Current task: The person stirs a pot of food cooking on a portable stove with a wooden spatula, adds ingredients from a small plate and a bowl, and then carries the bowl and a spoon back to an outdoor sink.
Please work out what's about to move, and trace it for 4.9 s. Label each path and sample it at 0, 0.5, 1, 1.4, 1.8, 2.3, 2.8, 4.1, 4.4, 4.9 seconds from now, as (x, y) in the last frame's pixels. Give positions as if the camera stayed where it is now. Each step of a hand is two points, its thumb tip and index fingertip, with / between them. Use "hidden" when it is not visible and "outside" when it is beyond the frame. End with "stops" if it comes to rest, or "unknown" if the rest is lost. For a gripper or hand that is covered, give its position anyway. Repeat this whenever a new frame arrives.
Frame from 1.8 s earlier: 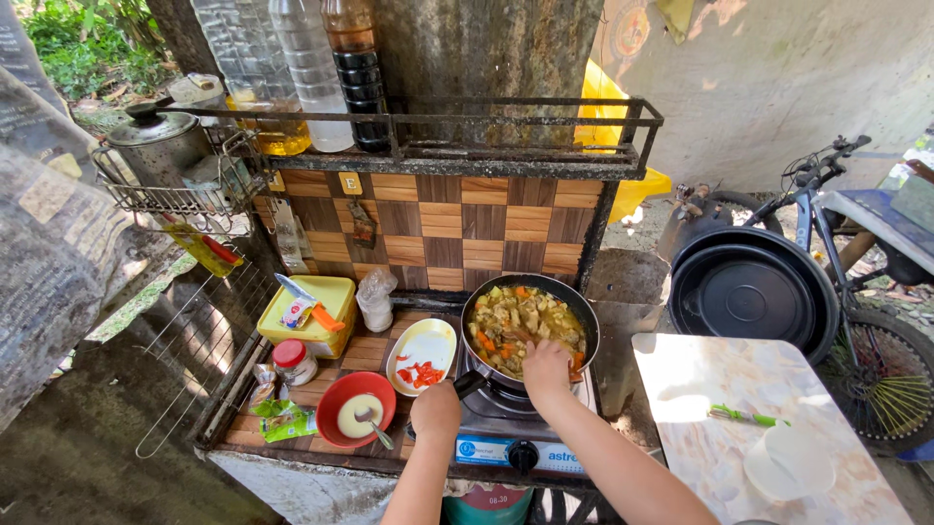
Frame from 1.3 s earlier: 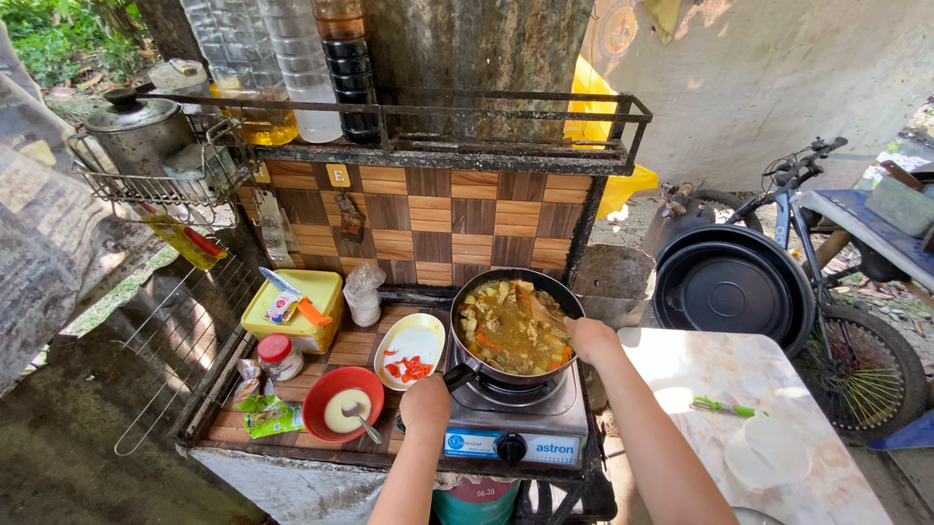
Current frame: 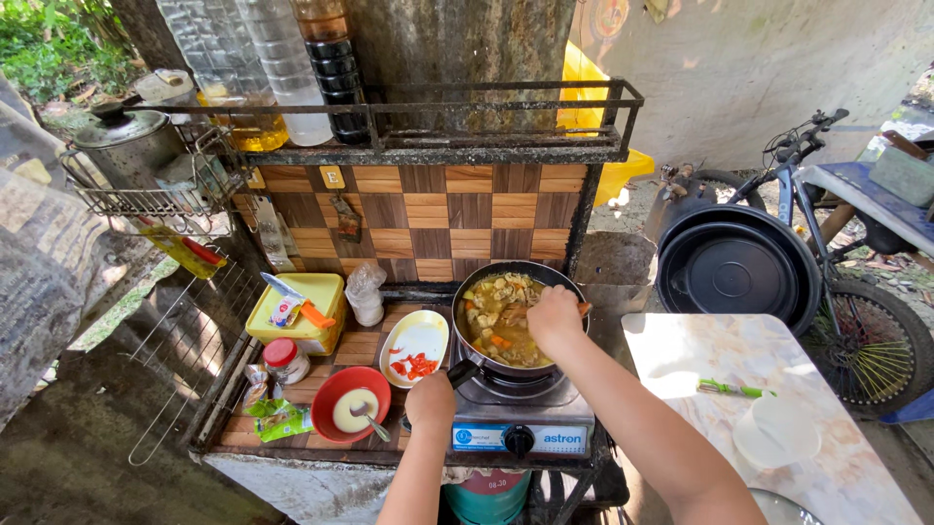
wooden spatula: (522, 314) (533, 297) (546, 306) (583, 317) (569, 295) (541, 315) (565, 337) (528, 322) (529, 328) (559, 372)
left hand: (441, 388)/(441, 390) (439, 386)/(440, 390) (441, 383)/(441, 386) (440, 381)/(439, 383) (439, 381)/(438, 383) (437, 382)/(435, 383) (437, 381)/(436, 382) (370, 346)/(367, 349) (380, 353)/(378, 358) (400, 347)/(399, 345)
right hand: (542, 323)/(548, 321) (550, 299)/(550, 301) (575, 310)/(579, 308) (606, 313)/(613, 308) (589, 309)/(597, 306) (564, 318)/(569, 315) (603, 366)/(584, 339) (539, 379)/(549, 333) (526, 381)/(548, 340) (534, 423)/(574, 396)

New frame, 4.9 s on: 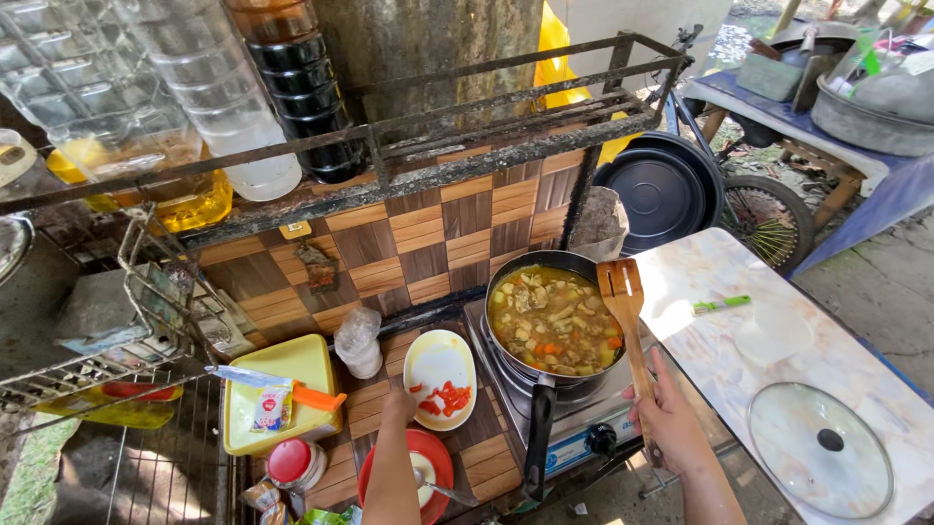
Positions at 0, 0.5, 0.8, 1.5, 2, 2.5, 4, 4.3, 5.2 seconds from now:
wooden spatula: (632, 338) (660, 312) (660, 304) (624, 321) (647, 310) (614, 339) (694, 319) (632, 328) (634, 306)
yellow-rimmed white oval dish: (439, 379) (431, 356) (478, 309) (512, 298) (512, 288) (505, 288) (503, 292) (473, 309) (486, 310)
red pepper pieces: (444, 398) (434, 378) (478, 330) (508, 325) (517, 312) (541, 303) (552, 315) stops
left hand: (416, 386)/(410, 385) (394, 369)/(389, 360) (446, 337)/(434, 319) (501, 332)/(486, 321) (506, 320)/(487, 311) (501, 320)/(482, 314) (499, 322)/(487, 322) (468, 342)/(458, 342) (472, 349)/(470, 346)
right hand: (638, 400)/(655, 356) (674, 365)/(672, 341) (691, 351)/(680, 318) (669, 343)/(637, 321) (675, 330)/(653, 306) (652, 350)/(624, 331) (711, 333)/(701, 324) (654, 341)/(650, 337) (669, 347)/(656, 319)

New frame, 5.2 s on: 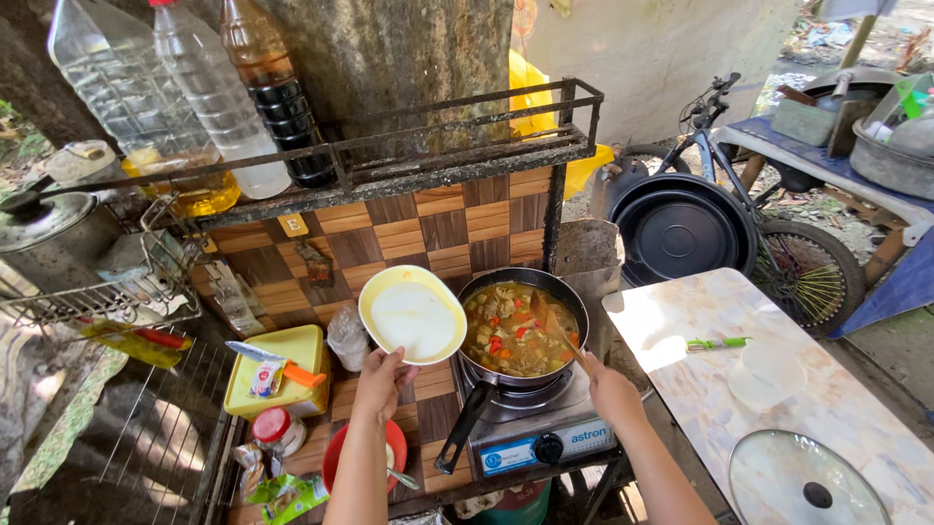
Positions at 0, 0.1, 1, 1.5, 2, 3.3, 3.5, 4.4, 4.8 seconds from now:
wooden spatula: (559, 331) (561, 333) (369, 475) (377, 399) (377, 381) (380, 400) stops
yellow-rimmed white oval dish: (413, 315) (420, 315) (278, 402) (274, 430) (278, 421) (337, 477) (334, 482) (325, 480) (340, 468)
red bowl: (365, 455) (365, 455) (365, 455) (368, 408) (365, 381) (385, 385) stops
metal spoon: (403, 478) (403, 478) (403, 478) (403, 478) (403, 478) (381, 420) (377, 411) stops
left hand: (399, 348)/(403, 347) (402, 350)/(408, 348) (223, 449)/(249, 434) (221, 470)/(247, 454) (232, 462)/(252, 449) (298, 502)/(312, 498) (292, 507)/(306, 500) (286, 506)/(302, 502) (302, 488)/(317, 486)
right hand: (594, 376)/(588, 348) (591, 380)/(587, 352) (358, 495)/(363, 496) (367, 440)/(377, 434) (375, 411)/(391, 398) (399, 409)/(402, 411) (404, 410)/(405, 412) (397, 414)/(401, 417) (410, 433)/(411, 430)

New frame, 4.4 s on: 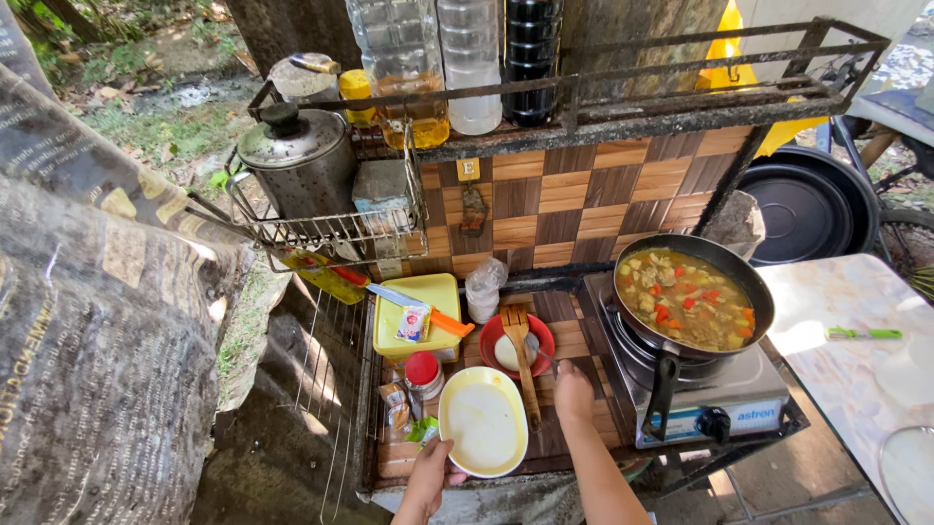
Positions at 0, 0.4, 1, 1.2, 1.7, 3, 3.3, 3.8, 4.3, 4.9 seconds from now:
yellow-rimmed white oval dish: (483, 421) (500, 413) (537, 388) (529, 390) (711, 436) (887, 443) (862, 425) (881, 384) (748, 340) (681, 359)
metal spoon: (544, 354) (554, 357) (564, 415) (580, 448) outside outside outside outside outside (840, 358)
glass pan lid: (911, 475) (911, 475) (911, 475) (911, 475) (911, 475) outside (900, 444) (925, 387) (796, 261) (711, 259)
left hand: (449, 442)/(457, 439) (466, 427)/(475, 426) (514, 417)/(512, 404) (500, 420)/(503, 411) (661, 464)/(668, 449) (836, 439)/(843, 437) (820, 432)/(823, 426) (833, 390)/(830, 380) (728, 371)/(719, 361) (668, 396)/(662, 385)
right hand: (559, 366)/(561, 370) (578, 388)/(577, 385) (585, 433)/(577, 425) (564, 452)/(567, 438) outside/(770, 510) (933, 479)/outside (899, 449)/(932, 443) outside (805, 247)/(814, 234) (710, 248)/(714, 228)

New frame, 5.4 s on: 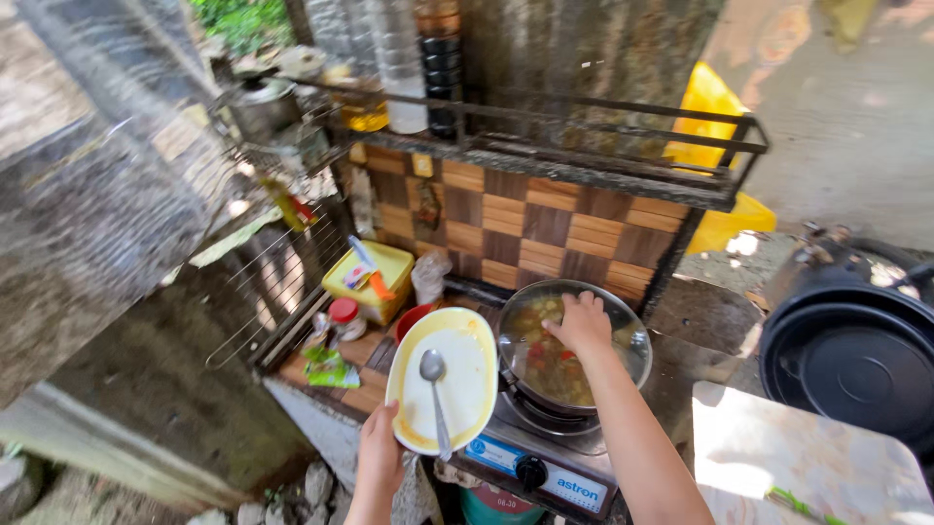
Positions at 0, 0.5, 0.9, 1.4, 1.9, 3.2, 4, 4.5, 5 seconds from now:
yellow-rimmed white oval dish: (442, 381) (319, 360) (287, 352) (280, 353) (289, 352) outside outside outside outside
metal spoon: (436, 397) (316, 378) (281, 367) (272, 367) (280, 361) outside outside outside outside
glass pan lid: (574, 347) (594, 336) (594, 336) (594, 336) (594, 336) (594, 336) hidden hidden hidden
green seasoning packet: (331, 367) (331, 367) (331, 367) (367, 388) (384, 375) outside hidden hidden outside
left hand: (393, 403)/(409, 399) (270, 392)/(289, 383) (243, 373)/(261, 374) (235, 371)/(253, 367) (246, 360)/(263, 361) outside outside outside outside
right hand: (545, 321)/(565, 296) (347, 348)/(350, 318) (361, 381)/(357, 337) (357, 382)/(349, 358) (363, 371)/(371, 373) outside unknown

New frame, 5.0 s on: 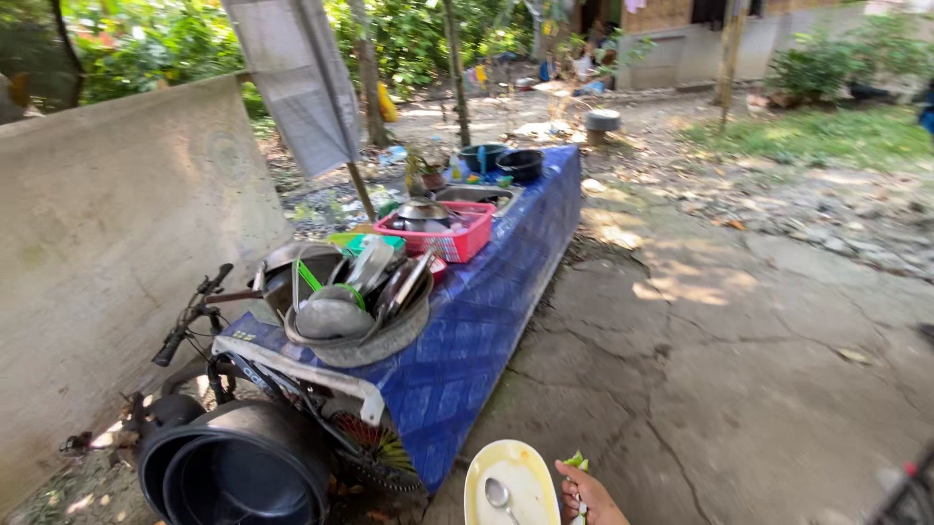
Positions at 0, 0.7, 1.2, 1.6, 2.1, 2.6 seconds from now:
yellow-rimmed white oval dish: (511, 489) (530, 300) (537, 238) (512, 213) (482, 213) (484, 214)
metal spoon: (505, 505) (532, 306) (540, 241) (514, 215) (482, 211) (476, 213)
green seasoning packet: (576, 471) (576, 294) (586, 229) (555, 208) (514, 200) (482, 204)
left hand: (461, 477)/(473, 469) (510, 310)/(518, 309) (524, 247)/(529, 246) (506, 222)/(507, 221) (477, 217)/(475, 222) (476, 216)/(474, 222)
right hand: (551, 455)/(576, 486) (566, 285)/(573, 294) (580, 222)/(582, 227) (550, 205)/(554, 210) (512, 195)/(508, 198) (480, 200)/(479, 203)

